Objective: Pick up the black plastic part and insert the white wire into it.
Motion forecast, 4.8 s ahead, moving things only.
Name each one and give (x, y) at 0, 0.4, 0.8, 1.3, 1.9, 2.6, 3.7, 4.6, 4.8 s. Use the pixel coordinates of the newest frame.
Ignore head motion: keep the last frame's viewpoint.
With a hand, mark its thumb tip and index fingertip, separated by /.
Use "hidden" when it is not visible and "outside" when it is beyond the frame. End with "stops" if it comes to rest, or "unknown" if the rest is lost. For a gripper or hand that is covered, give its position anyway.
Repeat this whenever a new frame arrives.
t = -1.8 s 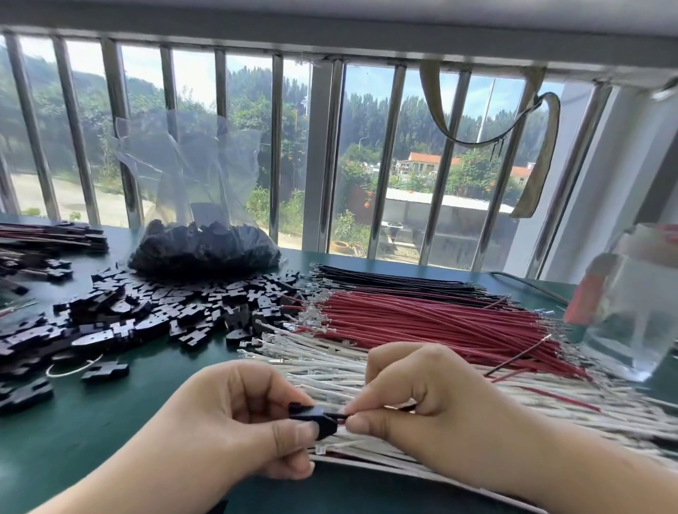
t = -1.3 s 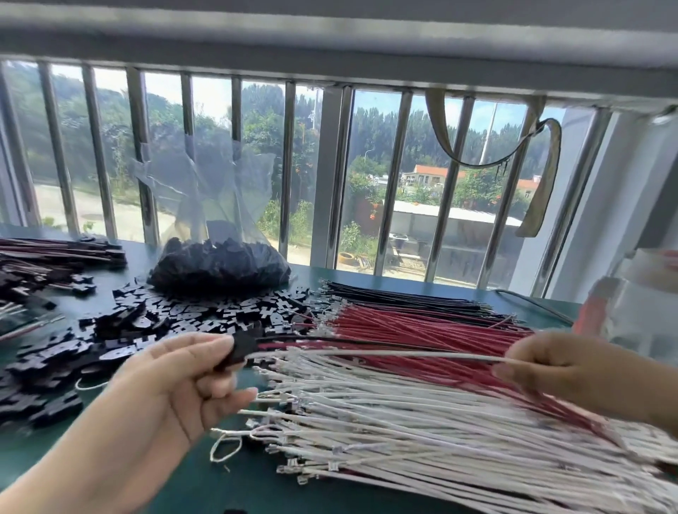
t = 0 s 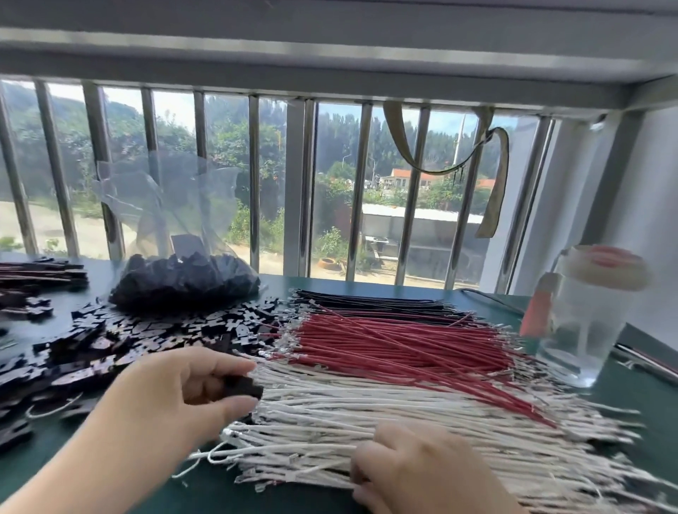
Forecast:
black plastic connector: (242, 388) (246, 411) (258, 416) (277, 429) (302, 462) (309, 471) (310, 463) (277, 426) (273, 412)
white wire: hidden (354, 440) (392, 466) (380, 451) (398, 449) (353, 478) (344, 475) hidden hidden
left hand: (259, 425)/(266, 367) (239, 441)/(263, 390) (258, 428)/(274, 398) (280, 455)/(299, 410) outside/(333, 435) outside/(343, 458) (322, 502)/(342, 435) (289, 439)/(302, 401) (280, 426)/(292, 389)
right hand: (344, 506)/(370, 488) (381, 453)/(369, 449) (386, 450)/(388, 449) (385, 471)/(381, 456) (363, 473)/(368, 468) (351, 478)/(356, 476) (343, 492)/(341, 485) (337, 350)/(335, 349) (354, 335)/(348, 345)

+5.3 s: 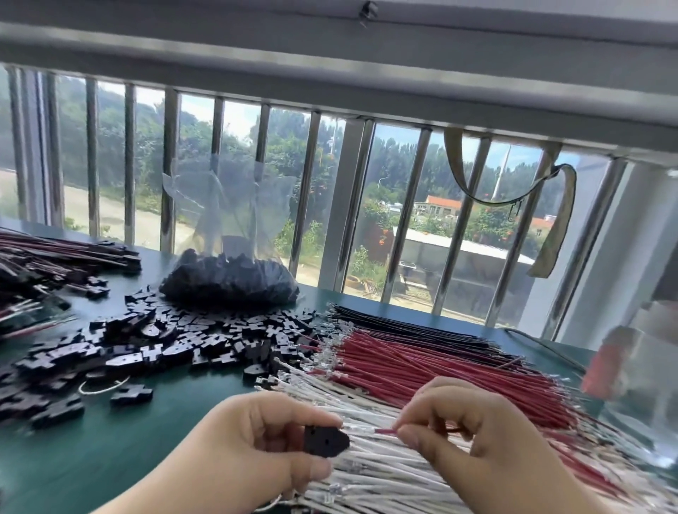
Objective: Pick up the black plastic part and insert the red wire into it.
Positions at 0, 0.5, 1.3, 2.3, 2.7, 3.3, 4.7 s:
black plastic connector: (325, 441) (330, 441) (332, 440) (337, 467) hidden hidden (320, 490)
red wire: (388, 431) (389, 440) (389, 449) (371, 478) hidden hidden (359, 503)
left hand: (341, 502)/(344, 430) (331, 503)/(354, 436) (347, 513)/(357, 429) outside/(368, 459) unknown
right hand: (384, 440)/(383, 436) (388, 448)/(383, 439) (388, 462)/(392, 465) (368, 493)/(371, 493) unknown

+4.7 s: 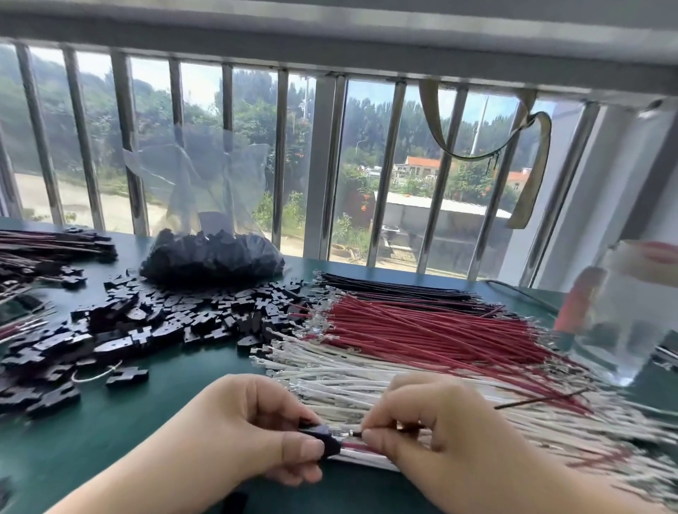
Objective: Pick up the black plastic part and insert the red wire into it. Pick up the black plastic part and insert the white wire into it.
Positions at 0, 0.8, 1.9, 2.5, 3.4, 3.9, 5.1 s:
black plastic connector: (321, 441) (330, 441) (335, 422) hidden hidden hidden hidden
white wire: (366, 457) (373, 464) (370, 441) hidden hidden hidden hidden
red wire: (358, 447) (367, 453) (363, 428) hidden hidden hidden hidden
black wire: (408, 428) (503, 371) (425, 418) hidden hidden hidden hidden
black plastic connector: hidden hidden hidden hidden (308, 353) (333, 362) (328, 383)
white wire: hidden hidden hidden hidden (418, 383) (411, 397) (375, 397)
left hand: (332, 483)/(329, 440) (340, 488)/(338, 444) (336, 432)/(343, 406) (229, 325)/(244, 320) (312, 374)/(336, 344) (323, 369)/(353, 343) (344, 394)/(366, 348)
right hand: (357, 440)/(347, 433) (378, 417)/(372, 427) (359, 427)/(362, 422) (350, 484)/(352, 461) (380, 388)/(370, 372) (365, 394)/(364, 388) (383, 416)/(367, 392)

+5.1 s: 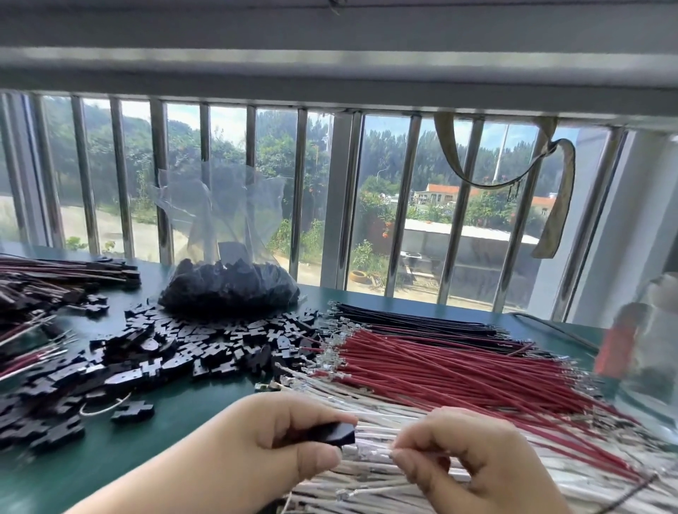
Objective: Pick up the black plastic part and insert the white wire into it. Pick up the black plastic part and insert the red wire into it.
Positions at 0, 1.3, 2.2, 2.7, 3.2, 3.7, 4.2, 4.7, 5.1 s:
black plastic connector: (332, 433) (345, 463) (346, 460) (305, 421) (299, 432) (300, 425) (304, 434) (314, 437) (313, 443)
white wire: (383, 453) (367, 479) (373, 470) (342, 431) (334, 437) hidden hidden hidden hidden
red wire: hidden hidden hidden hidden (346, 426) (405, 417) (402, 428) (340, 439) (395, 444)
left hand: (350, 445)/(373, 395) (370, 486)/(385, 426) (348, 482)/(352, 471) (301, 425)/(305, 435) (304, 432)/(315, 428) (303, 436)/(313, 425) (302, 445)/(317, 438) (317, 442)/(326, 433) (319, 457)/(327, 441)
right hand: (391, 477)/(375, 445) (372, 501)/(365, 455) (365, 480)/(369, 477) (369, 364)/(365, 365) (343, 447)/(332, 435) (344, 439)/(337, 436) (339, 447)/(330, 436) (333, 449)/(327, 439) (333, 456)/(338, 449)

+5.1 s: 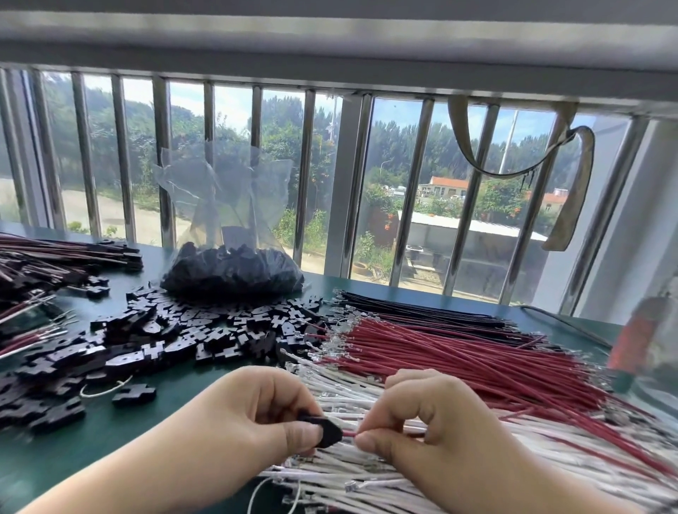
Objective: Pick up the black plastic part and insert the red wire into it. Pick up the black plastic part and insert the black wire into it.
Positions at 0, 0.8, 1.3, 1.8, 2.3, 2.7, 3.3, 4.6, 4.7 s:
black plastic connector: (323, 431) hidden hidden (304, 421) (297, 420) (301, 426) (298, 427) (297, 433) (302, 432)
white wire: hidden hidden hidden hidden hidden hidden (363, 452) (337, 452) (342, 453)
red wire: (408, 435) hidden hidden hidden (394, 415) (414, 419) (380, 438) (327, 439) (333, 439)
black wire: hidden hidden hidden (394, 290) (422, 223) (435, 223) (390, 407) (398, 426) (403, 427)

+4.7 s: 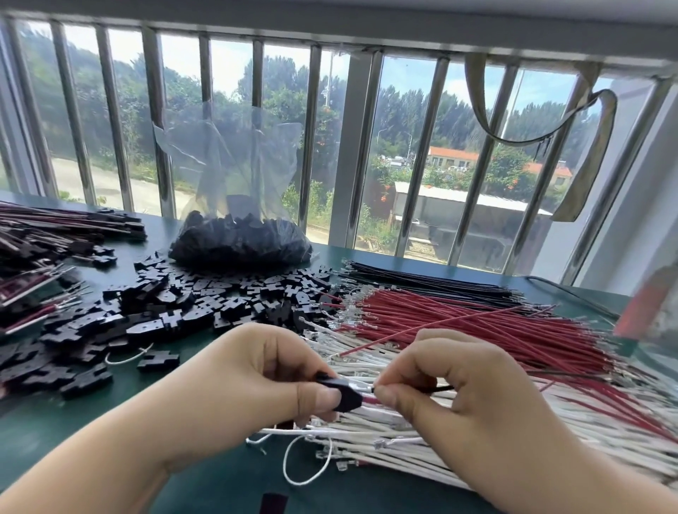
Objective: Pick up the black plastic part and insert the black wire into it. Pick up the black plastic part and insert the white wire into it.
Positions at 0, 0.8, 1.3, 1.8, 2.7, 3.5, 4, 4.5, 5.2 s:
black plastic connector: (341, 394) (322, 357) (349, 378) (352, 379) (366, 407) (354, 381) (233, 293) hidden hidden
white wire: (381, 413) (421, 374) hidden hidden hidden (391, 395) (434, 323) hidden hidden
red wire: (372, 401) (431, 365) (393, 387) (455, 383) hidden (383, 386) (419, 306) hidden hidden
black wire: (440, 389) (472, 316) (447, 372) (465, 382) (575, 372) (381, 377) (336, 290) hidden hidden
left hand: (347, 417)/(351, 394) (326, 358)/(324, 355) (351, 406)/(349, 377) (359, 412)/(358, 375) (378, 420)/(378, 404) (359, 382)/(362, 374) (236, 296)/(240, 300) (332, 508)/(291, 474) (279, 318)/(269, 300)
right hand: (369, 398)/(371, 393) (468, 322)/(457, 326) (386, 384)/(373, 368) (382, 396)/(387, 393) (383, 398)/(403, 422) (375, 385)/(391, 389) (544, 334)/(583, 370) (570, 498)/(504, 476) (428, 487)/(456, 478)

